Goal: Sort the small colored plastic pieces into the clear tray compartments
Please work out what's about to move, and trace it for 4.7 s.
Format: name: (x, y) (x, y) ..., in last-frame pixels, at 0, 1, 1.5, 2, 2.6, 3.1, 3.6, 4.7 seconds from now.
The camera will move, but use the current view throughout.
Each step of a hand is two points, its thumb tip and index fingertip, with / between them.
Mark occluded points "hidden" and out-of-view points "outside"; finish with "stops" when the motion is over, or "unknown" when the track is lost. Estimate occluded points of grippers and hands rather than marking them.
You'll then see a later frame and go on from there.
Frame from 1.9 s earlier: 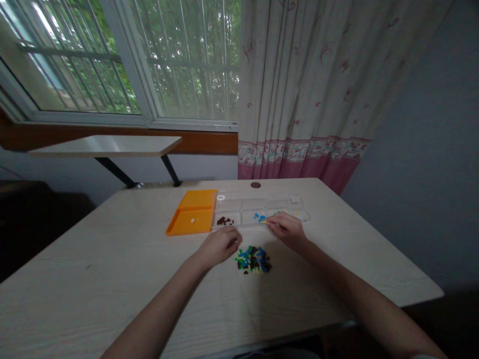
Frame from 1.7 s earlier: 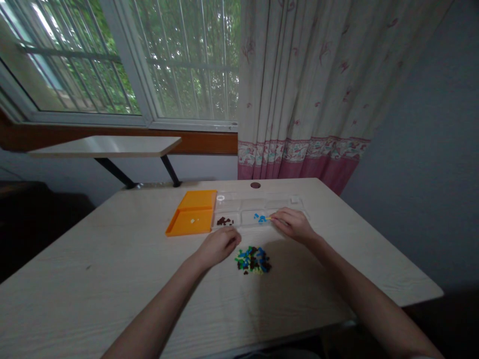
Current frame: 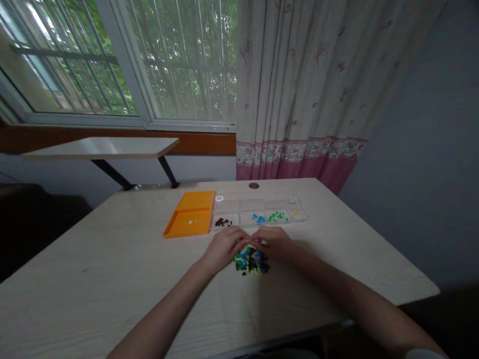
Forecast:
small yellow plastic piece: (249, 241) (264, 223) (299, 211) hidden hidden hidden hidden hidden
small green plastic piece: hidden hidden hidden hidden (249, 239) (259, 227) (264, 224) (272, 218)
left hand: (248, 240)/(248, 242) (236, 249)/(241, 254) (236, 251)/(241, 255) (240, 246)/(242, 250) (247, 238)/(249, 241) (243, 246)/(251, 248) (240, 246)/(240, 246) (237, 245)/(239, 247)
right hand: (254, 243)/(252, 241) (267, 225)/(264, 225) (303, 211)/(301, 212) (282, 217)/(278, 219) (252, 241)/(251, 238) (261, 230)/(259, 228) (265, 225)/(262, 223) (277, 218)/(273, 219)

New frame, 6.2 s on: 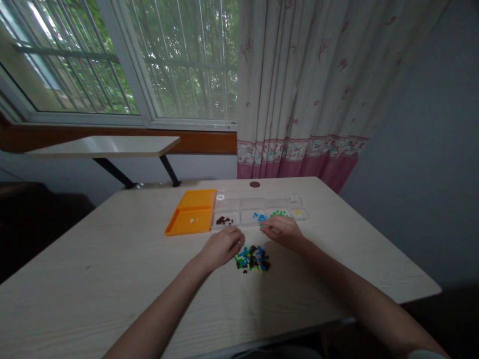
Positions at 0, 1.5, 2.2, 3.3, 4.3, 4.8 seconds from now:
small green plastic piece: hidden (249, 235) (258, 228) (273, 215) hidden hidden
small green plastic piece: hidden hidden hidden hidden (250, 235) (259, 225)
left hand: (240, 244)/(244, 244) (248, 235)/(249, 239) (241, 246)/(248, 249) (240, 238)/(242, 240) (249, 234)/(249, 239) (244, 246)/(250, 246)
right hand: (262, 229)/(260, 226) (252, 239)/(252, 234) (260, 231)/(259, 228) (274, 217)/(273, 215) (252, 238)/(252, 236) (261, 228)/(259, 227)

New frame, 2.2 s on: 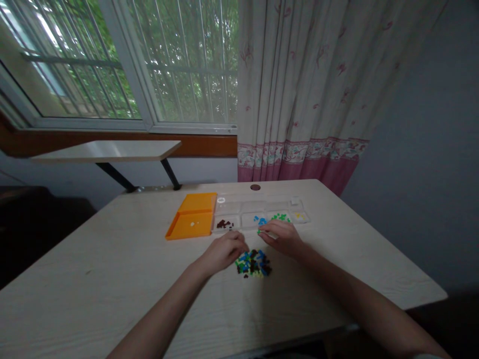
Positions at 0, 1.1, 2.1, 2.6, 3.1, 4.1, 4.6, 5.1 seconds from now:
small green plastic piece: (259, 231) (274, 218) hidden hidden hidden hidden hidden hidden
small green plastic piece: hidden hidden (251, 239) (260, 229) (262, 230) (278, 216) hidden hidden
small blue plastic piece: hidden hidden hidden hidden hidden hidden (250, 240) (263, 224)
left hand: (242, 250)/(249, 253) (241, 242)/(243, 244) (250, 238)/(250, 243) (245, 250)/(251, 250) (243, 250)/(249, 252) (243, 248)/(245, 250) (249, 244)/(248, 244) (253, 248)/(257, 245)
right hand: (261, 234)/(260, 232) (276, 221)/(274, 219) (253, 242)/(253, 240) (263, 232)/(260, 231) (264, 231)/(262, 229) (280, 217)/(276, 216) (254, 246)/(253, 245) (266, 227)/(264, 227)

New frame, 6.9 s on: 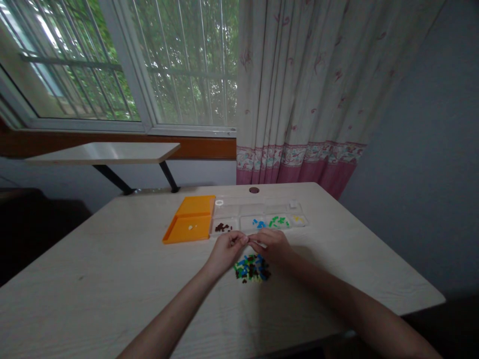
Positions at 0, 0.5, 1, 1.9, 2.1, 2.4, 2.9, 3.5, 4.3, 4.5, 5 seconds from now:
small dark brown plastic piece: (249, 237) (264, 224) (266, 222) hidden hidden hidden hidden hidden hidden hidden hidden
small blue plastic piece: hidden hidden hidden (234, 246) (239, 244) (244, 249) (253, 237) (265, 226) (263, 221) hidden hidden
left hand: (249, 236)/(249, 244) (242, 257)/(242, 261) (242, 256)/(243, 262) (237, 240)/(236, 244) (240, 239)/(238, 242) (245, 244)/(242, 245) (243, 244)/(245, 245) (242, 254)/(247, 254) (243, 255)/(246, 258) (243, 255)/(246, 259) (245, 242)/(246, 246)
right hand: (251, 243)/(249, 240) (266, 227)/(263, 225) (268, 226)/(266, 223) (245, 223)/(241, 221) (252, 241)/(248, 238) (248, 253)/(245, 249) (256, 240)/(254, 237) (267, 228)/(264, 225) (265, 223)/(263, 219) (264, 221)/(261, 216) (251, 247)/(248, 244)

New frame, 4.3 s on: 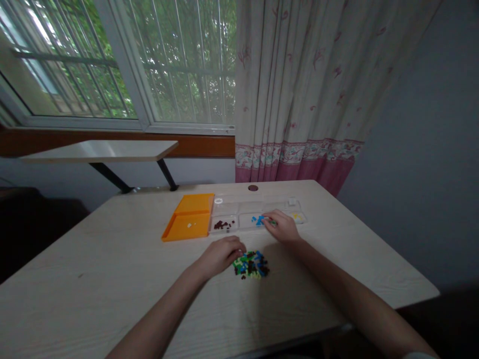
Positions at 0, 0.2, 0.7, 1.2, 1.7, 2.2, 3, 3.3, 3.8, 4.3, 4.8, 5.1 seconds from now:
small blue plastic piece: hidden hidden (245, 240) (253, 232) (257, 226) (258, 223) hidden hidden hidden hidden hidden hidden
small dark brown plastic piece: hidden hidden hidden hidden hidden (247, 249) (248, 241) (248, 239) (244, 235) (233, 224) (231, 222) (222, 215)
left hand: (242, 252)/(245, 255) (242, 252)/(245, 256) (244, 240)/(245, 243) (247, 245)/(248, 248) (249, 255)/(250, 257) (246, 251)/(248, 252) (248, 242)/(247, 242) (249, 243)/(247, 238) (242, 237)/(244, 235) (228, 228)/(231, 225) (226, 225)/(227, 222) (219, 220)/(220, 218)
right hand: (264, 220)/(262, 216) (263, 219)/(260, 214) (249, 244)/(246, 241) (256, 234)/(254, 235) (260, 228)/(258, 229) (262, 225)/(260, 224) (250, 246)/(249, 242) (252, 242)/(251, 240) (256, 244)/(254, 242) (258, 251)/(257, 251) (262, 245)/(259, 246) (265, 247)/(259, 246)

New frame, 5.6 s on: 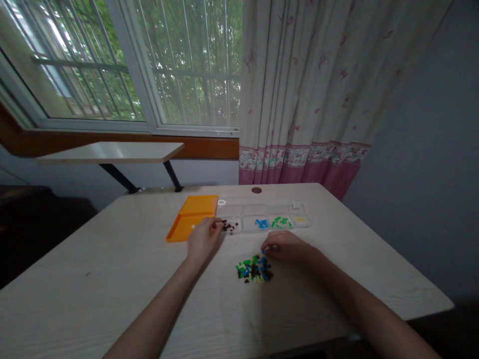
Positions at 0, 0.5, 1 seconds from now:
small blue plastic piece: (263, 251) (261, 247) (253, 243)
left hand: (222, 224)/(222, 223) (223, 227)/(225, 226) (252, 243)/(251, 247)
right hand: (269, 252)/(263, 251) (264, 248)/(261, 247) (256, 245)/(253, 242)

